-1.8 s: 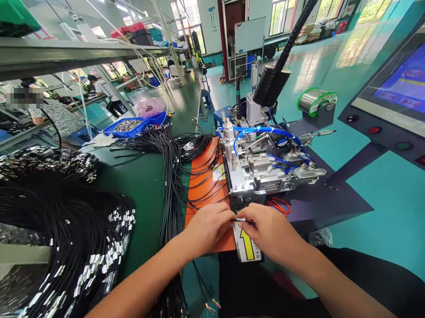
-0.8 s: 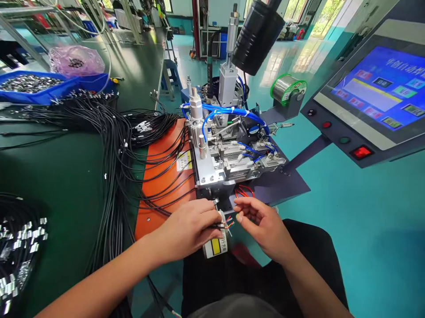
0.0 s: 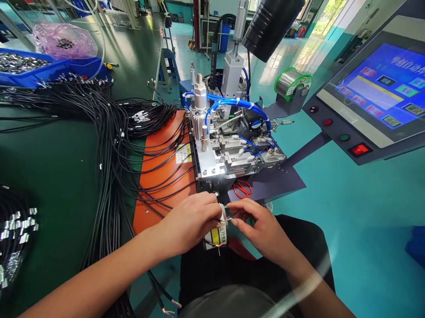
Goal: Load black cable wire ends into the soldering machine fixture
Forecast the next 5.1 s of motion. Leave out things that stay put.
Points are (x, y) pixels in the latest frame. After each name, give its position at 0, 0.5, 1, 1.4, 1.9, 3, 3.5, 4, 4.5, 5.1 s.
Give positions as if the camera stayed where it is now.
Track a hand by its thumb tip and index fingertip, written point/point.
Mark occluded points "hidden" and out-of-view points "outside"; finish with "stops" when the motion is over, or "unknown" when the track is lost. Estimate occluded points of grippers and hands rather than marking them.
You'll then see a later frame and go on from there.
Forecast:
black cable with stripped wire ends: (222, 220) (223, 202) (223, 202) (222, 204) (222, 202) (222, 197) (222, 200) stops
left hand: (220, 220)/(216, 222) (220, 203)/(220, 208) (219, 203)/(219, 207) (220, 204)/(221, 208) (220, 205)/(220, 208) (218, 201)/(221, 201) stops
right hand: (237, 220)/(227, 209) (229, 209)/(227, 200) (230, 205)/(226, 202) (225, 204)/(226, 204) (227, 203)/(227, 203) (230, 200)/(233, 197) (230, 202)/(231, 198) (231, 200)/(230, 198) (230, 202)/(229, 201) (230, 202)/(228, 202)

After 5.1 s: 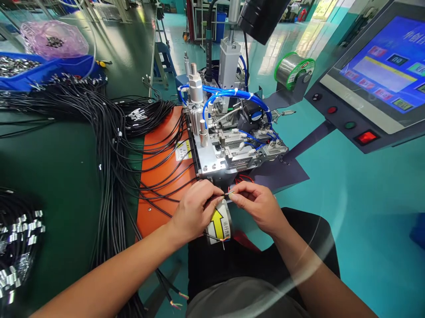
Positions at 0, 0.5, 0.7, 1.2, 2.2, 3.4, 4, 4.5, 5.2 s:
right hand: (232, 197)/(231, 197) (232, 197)/(231, 199) (232, 197)/(231, 198) (232, 197)/(231, 198) (227, 192)/(225, 194) (230, 192)/(231, 198) (230, 189)/(228, 196) (232, 186)/(232, 196) (232, 186)/(230, 193)

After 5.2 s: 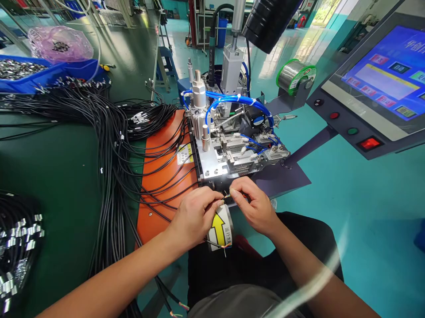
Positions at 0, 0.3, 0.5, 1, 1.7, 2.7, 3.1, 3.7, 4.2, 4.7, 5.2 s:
left hand: (221, 202)/(224, 201) (220, 201)/(223, 200) (218, 201)/(222, 199) (214, 201)/(219, 200) (210, 201)/(217, 201) (209, 200)/(217, 202) stops
right hand: (234, 191)/(232, 199) (232, 191)/(231, 199) (229, 190)/(230, 200) (225, 189)/(227, 199) (226, 189)/(227, 198) (226, 189)/(227, 199) (227, 190)/(227, 199) (226, 191)/(225, 198) (224, 199)/(223, 203) (228, 196)/(225, 199) (228, 191)/(220, 188)

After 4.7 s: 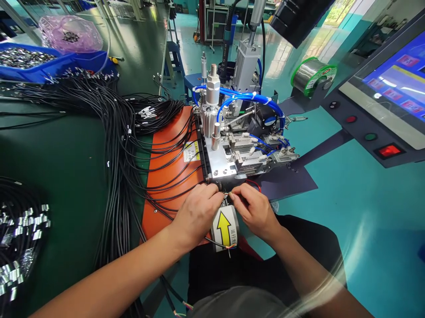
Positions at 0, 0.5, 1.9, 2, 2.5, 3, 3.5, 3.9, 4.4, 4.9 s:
black cable with stripped wire ends: (224, 196) (224, 196) (220, 195) (218, 195) (217, 195) (215, 197) (215, 199) (181, 198) stops
black cable with stripped wire ends: (217, 244) (217, 244) (214, 243) (215, 242) (214, 244) (214, 243) (208, 241) (214, 232) (230, 200) (230, 197)
left hand: (219, 201)/(220, 204) (219, 200)/(221, 204) (206, 205)/(217, 202) (205, 203)/(213, 203) (204, 200)/(209, 206) (204, 212)/(210, 212) (198, 227)/(213, 208) (205, 228)/(216, 213) (228, 204)/(231, 202) (227, 199)/(229, 202)
right hand: (235, 197)/(231, 200) (235, 191)/(227, 188) (233, 191)/(231, 197) (233, 191)/(231, 197) (232, 190)/(232, 198) (232, 189)/(233, 198) (216, 255)/(218, 249) (223, 235)/(221, 240) (243, 208)/(247, 192) (246, 206)/(246, 193)

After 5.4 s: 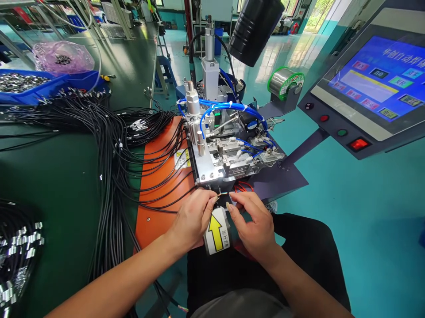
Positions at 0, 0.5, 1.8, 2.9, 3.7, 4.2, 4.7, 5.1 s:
left hand: (215, 201)/(217, 202) (215, 201)/(218, 202) (218, 204)/(218, 207) (208, 207)/(218, 203) (208, 208)/(216, 204) (206, 209)/(213, 205) stops
right hand: (234, 206)/(228, 197) (229, 202)/(225, 203) (228, 195)/(227, 199) (221, 192)/(222, 199) stops

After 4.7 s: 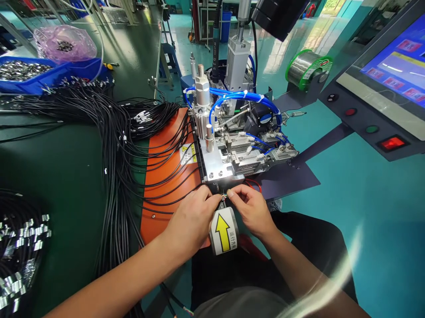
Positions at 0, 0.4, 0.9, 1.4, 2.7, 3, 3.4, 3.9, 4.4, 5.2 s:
left hand: (212, 207)/(220, 205) (211, 208)/(220, 205) (205, 226)/(219, 205) (210, 221)/(220, 203) (212, 207)/(221, 200) (213, 213)/(222, 202) (214, 203)/(225, 201) (215, 201)/(224, 203) (214, 203)/(223, 200) (201, 202)/(208, 208)

